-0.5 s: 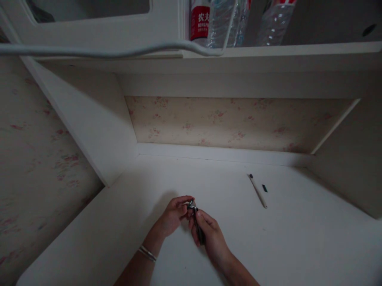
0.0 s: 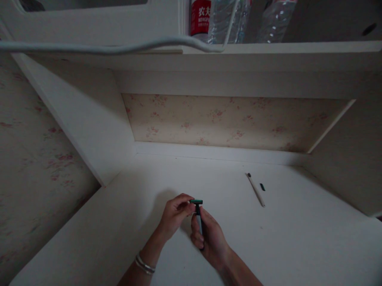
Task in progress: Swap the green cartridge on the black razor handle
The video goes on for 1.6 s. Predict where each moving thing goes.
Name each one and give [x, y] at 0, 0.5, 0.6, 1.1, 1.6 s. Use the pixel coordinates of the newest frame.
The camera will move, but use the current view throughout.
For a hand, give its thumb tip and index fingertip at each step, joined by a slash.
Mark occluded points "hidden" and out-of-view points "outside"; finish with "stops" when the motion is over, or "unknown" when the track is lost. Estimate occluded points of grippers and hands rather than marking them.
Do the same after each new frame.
black razor with green cartridge: [199, 220] [197, 219] [196, 218] [220, 200] [243, 183]
right hand: [200, 207]/[193, 212] [199, 207]/[191, 213] [196, 212]/[190, 208] [219, 196]/[218, 192] [241, 182]/[242, 183]

